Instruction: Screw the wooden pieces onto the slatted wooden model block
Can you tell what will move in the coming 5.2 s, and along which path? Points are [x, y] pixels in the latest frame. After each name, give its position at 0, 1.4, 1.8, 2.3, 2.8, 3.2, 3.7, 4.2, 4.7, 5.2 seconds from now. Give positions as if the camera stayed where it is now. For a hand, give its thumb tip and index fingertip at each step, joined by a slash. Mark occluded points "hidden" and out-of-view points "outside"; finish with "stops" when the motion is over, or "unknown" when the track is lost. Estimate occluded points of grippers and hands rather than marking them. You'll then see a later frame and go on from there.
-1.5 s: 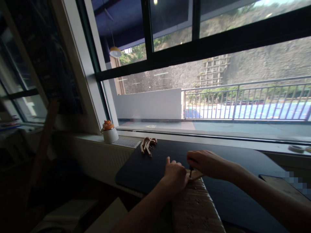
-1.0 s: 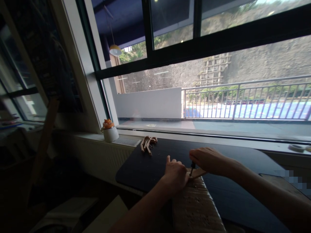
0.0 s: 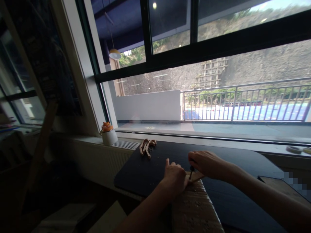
black-handled screwdriver: [192, 168] [191, 167] [192, 167] [192, 167] [191, 168] [192, 168] [191, 166] [188, 158] [185, 155] [184, 154]
curved wooden hook piece: [194, 177] [195, 177] [195, 178] [195, 177] [195, 177] [195, 178] [195, 176] [192, 166] [186, 163] [186, 163]
small dark screw: [190, 179] [190, 179] [190, 179] [190, 179] [190, 179] [190, 179] [190, 178] [188, 166] [186, 164] [186, 163]
left hand: [189, 179]/[184, 180] [188, 179]/[184, 180] [188, 179]/[184, 181] [188, 180]/[184, 181] [188, 180]/[184, 181] [189, 179]/[184, 180] [189, 178]/[183, 179] [186, 167]/[182, 168] [183, 169]/[183, 161] [181, 168]/[180, 165]
right hand: [191, 161]/[193, 164] [187, 157]/[193, 160] [188, 156]/[193, 160] [189, 157]/[193, 161] [189, 161]/[192, 161] [190, 158]/[193, 161] [189, 159]/[192, 161] [187, 153]/[190, 154] [191, 152]/[188, 155] [190, 151]/[188, 153]

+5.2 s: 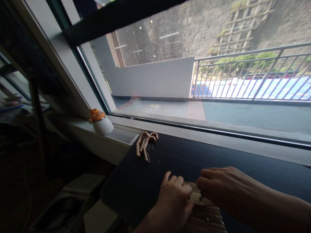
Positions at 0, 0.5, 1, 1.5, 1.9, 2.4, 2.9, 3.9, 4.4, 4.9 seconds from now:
black-handled screwdriver: [202, 195] [205, 190] [209, 190] [229, 201] [253, 193] [252, 198] [261, 202] [255, 200] [260, 200] [263, 200]
curved wooden hook piece: [200, 199] [201, 200] [202, 200] [213, 202] [224, 206] [219, 201] [219, 201] [216, 201] stops
small dark screw: [200, 199] [201, 199] [201, 199] [217, 201] stops
left hand: [193, 206]/[190, 200] [192, 205]/[191, 200] [191, 205]/[193, 192] [191, 206]/[190, 170] [203, 216]/[200, 178] [201, 220]/[198, 187] [199, 220]/[197, 187] [202, 225]/[196, 185] [151, 160]/[152, 160] [153, 158]/[153, 157]
right hand: [213, 189]/[210, 198] [213, 187]/[212, 192] [211, 187]/[215, 192] [231, 193]/[244, 210] [251, 189]/[247, 190] [246, 200]/[238, 188] [243, 194]/[237, 191] [238, 196]/[230, 189] unknown

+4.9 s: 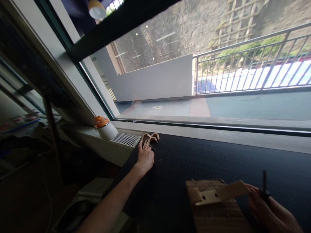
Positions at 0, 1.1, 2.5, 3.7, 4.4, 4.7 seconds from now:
black-handled screwdriver: [265, 193] [263, 193] [280, 202] [254, 213] [235, 201] [231, 200]
curved wooden hook piece: [218, 195] [220, 194] [225, 194] [222, 194] [216, 194] [213, 196]
small dark screw: hidden [208, 189] hidden [208, 199] stops
left hand: [153, 157]/[154, 156] [208, 186]/[216, 190] [209, 197]/[215, 203] [205, 198]/[208, 200] stops
right hand: [249, 193]/[241, 187] [248, 190]/[240, 186] [258, 200]/[246, 189] [252, 217]/[245, 212] [232, 205]/[227, 201] [227, 202]/[224, 201]

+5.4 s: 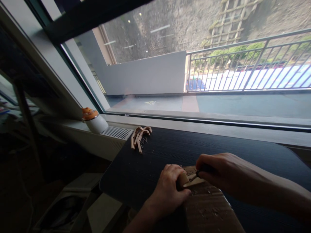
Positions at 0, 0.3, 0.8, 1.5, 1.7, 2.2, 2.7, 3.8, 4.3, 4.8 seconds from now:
black-handled screwdriver: [201, 171] [198, 170] [197, 169] [195, 166] [192, 166] [192, 169] [192, 168] [192, 173] stops
right hand: [201, 171]/[204, 177] [199, 169]/[202, 174] [201, 169]/[202, 173] [196, 166]/[197, 169] [195, 162]/[194, 165] [189, 162]/[194, 165] [189, 161]/[196, 165] [200, 170]/[201, 177] [190, 170]/[201, 176] [198, 170]/[200, 177]

